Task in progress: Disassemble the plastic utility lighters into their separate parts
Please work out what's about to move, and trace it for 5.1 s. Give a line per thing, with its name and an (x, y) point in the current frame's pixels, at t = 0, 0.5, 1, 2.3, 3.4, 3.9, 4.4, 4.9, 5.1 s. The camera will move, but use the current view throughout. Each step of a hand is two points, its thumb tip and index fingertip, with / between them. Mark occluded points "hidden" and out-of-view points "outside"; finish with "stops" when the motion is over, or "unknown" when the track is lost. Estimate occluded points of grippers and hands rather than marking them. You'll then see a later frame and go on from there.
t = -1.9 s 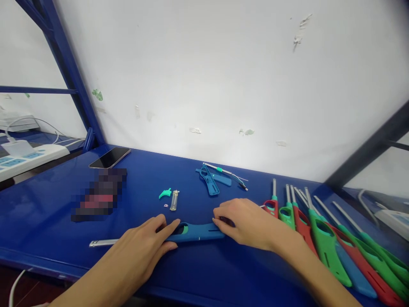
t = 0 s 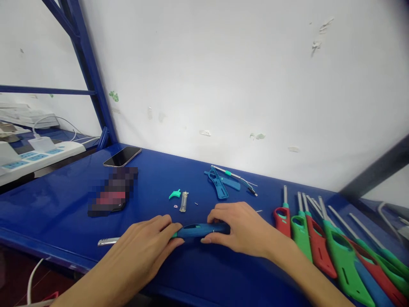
blue utility lighter body: (201, 230) (197, 241) (204, 236) (209, 245) (214, 255) (213, 257) (211, 247) (209, 245) (209, 243)
green plastic trigger: hidden hidden hidden hidden (198, 253) (192, 234) (171, 210) stops
clear fuel tank: hidden hidden hidden hidden (225, 248) (222, 247) (214, 239) (211, 230) (223, 212)
metal nozzle with green collar and wires: hidden hidden hidden hidden (117, 259) (168, 254) (119, 275) (122, 269) (122, 270)
left hand: (178, 237)/(180, 232) (167, 254)/(166, 251) (172, 235)/(180, 229) (171, 238)/(189, 246) (184, 243)/(196, 250) (176, 229)/(185, 227) (193, 238)/(203, 230) (191, 235)/(197, 243) (190, 234)/(196, 243)
right hand: (202, 242)/(211, 229) (203, 248)/(215, 238) (207, 248)/(220, 239) (204, 259)/(209, 240) (226, 223)/(227, 210) (221, 260)/(224, 245) (214, 240)/(215, 238) (218, 224)/(207, 229) (232, 208)/(220, 210)

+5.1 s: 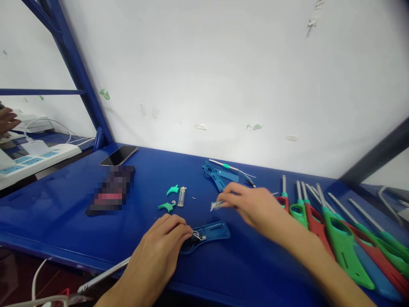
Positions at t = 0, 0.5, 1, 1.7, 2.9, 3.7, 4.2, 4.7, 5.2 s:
blue utility lighter body: (206, 235) (204, 236) (205, 233) (199, 236) (199, 233) (241, 179) (247, 182) stops
green plastic trigger: (166, 206) (166, 206) (166, 206) (166, 206) (166, 206) (166, 206) (166, 206) (166, 206) (165, 191)
clear fuel tank: (219, 205) (201, 223) (209, 202) (200, 207) (200, 207) (200, 207) (200, 207) (200, 207) (185, 194)
metal nozzle with green collar and wires: (118, 267) (118, 264) (119, 263) (152, 244) (178, 224) (219, 162) (219, 175) stops
red utility lighter: (282, 206) (282, 206) (282, 206) (282, 206) (282, 206) (282, 206) (282, 206) (312, 221) hidden
left hand: (186, 228)/(193, 236) (188, 228)/(194, 227) (183, 221)/(191, 225) (159, 208)/(165, 209) (176, 224)/(171, 239) (234, 171)/(233, 162) (220, 196)/(223, 189) (182, 235)/(193, 213) (178, 213)/(181, 192)
right hand: (229, 200)/(216, 203) (204, 221)/(196, 220) (208, 204)/(202, 200) (199, 236)/(202, 228) (200, 242)/(202, 225) (248, 183)/(253, 179) (275, 188)/(281, 184) (274, 189)/(279, 185) (280, 167)/(273, 166)

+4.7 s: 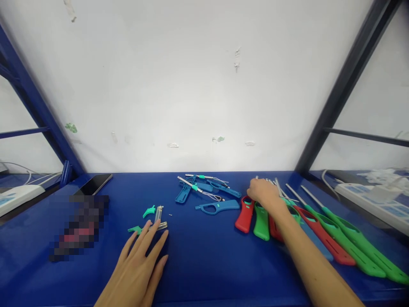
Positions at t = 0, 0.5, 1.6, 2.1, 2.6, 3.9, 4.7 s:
green plastic trigger: (135, 229) (141, 215) stops
clear fuel tank: (162, 226) (160, 214) (157, 211) stops
red utility lighter: (245, 214) (238, 204) hidden (179, 236) (182, 250) stops
small screwdriver: hidden hidden hidden (212, 211) (207, 216) (202, 209) (202, 210)
left hand: (161, 256)/(171, 231) (157, 235)/(160, 213) unknown
right hand: (246, 191)/(250, 186) (241, 172)/(237, 171) (192, 182)/(209, 200) (218, 172)/(231, 193) (213, 180)/(225, 203) (195, 201)/(196, 201) (194, 209)/(193, 205)

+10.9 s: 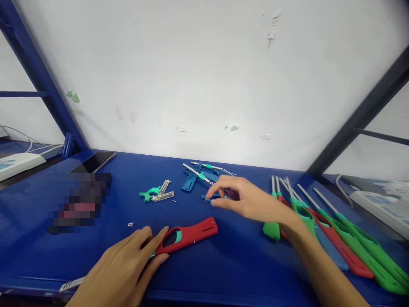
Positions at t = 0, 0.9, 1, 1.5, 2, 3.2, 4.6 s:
red utility lighter: (187, 235) (187, 235) (186, 235) (187, 234) (184, 232) (184, 229) (182, 228)
left hand: (162, 253)/(170, 229) (161, 254)/(170, 230) (162, 253)/(170, 229) (157, 250)/(170, 232) (155, 248)/(165, 242) (152, 247)/(162, 247) (154, 246)/(162, 243)
right hand: (211, 200)/(208, 201) (209, 216)/(212, 223) (209, 216)/(212, 223) (207, 214)/(211, 220) (205, 211)/(208, 217) (205, 207)/(207, 212) (206, 208)/(208, 214)

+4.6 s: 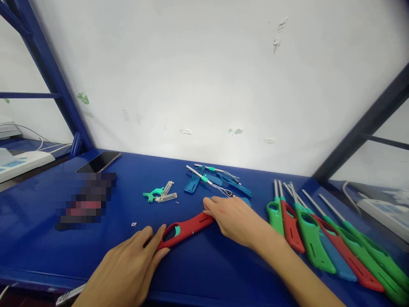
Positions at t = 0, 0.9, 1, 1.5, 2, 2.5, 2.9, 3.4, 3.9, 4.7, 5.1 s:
red utility lighter: (185, 230) (184, 230) (184, 230) (182, 232) (182, 237) (182, 250) (179, 247) (181, 249) (176, 241) (170, 248) (181, 258)
left hand: (157, 247)/(164, 244) (160, 244)/(161, 248) (161, 246)/(161, 248) (153, 255)/(159, 256) (159, 246)/(156, 258) (149, 251)/(153, 263) (141, 259)/(144, 265) (146, 260)/(149, 269) (141, 247)/(143, 254) (129, 271)/(133, 274) (127, 252)/(141, 260)
right hand: (209, 211)/(211, 217) (186, 243)/(187, 219) (188, 245)/(192, 224) (185, 242)/(193, 226) (188, 246)/(198, 237) (201, 250)/(213, 252) (191, 253)/(199, 248) (198, 253)/(206, 253) (188, 251)/(193, 242) (184, 239)/(180, 234) (189, 274)/(222, 272)

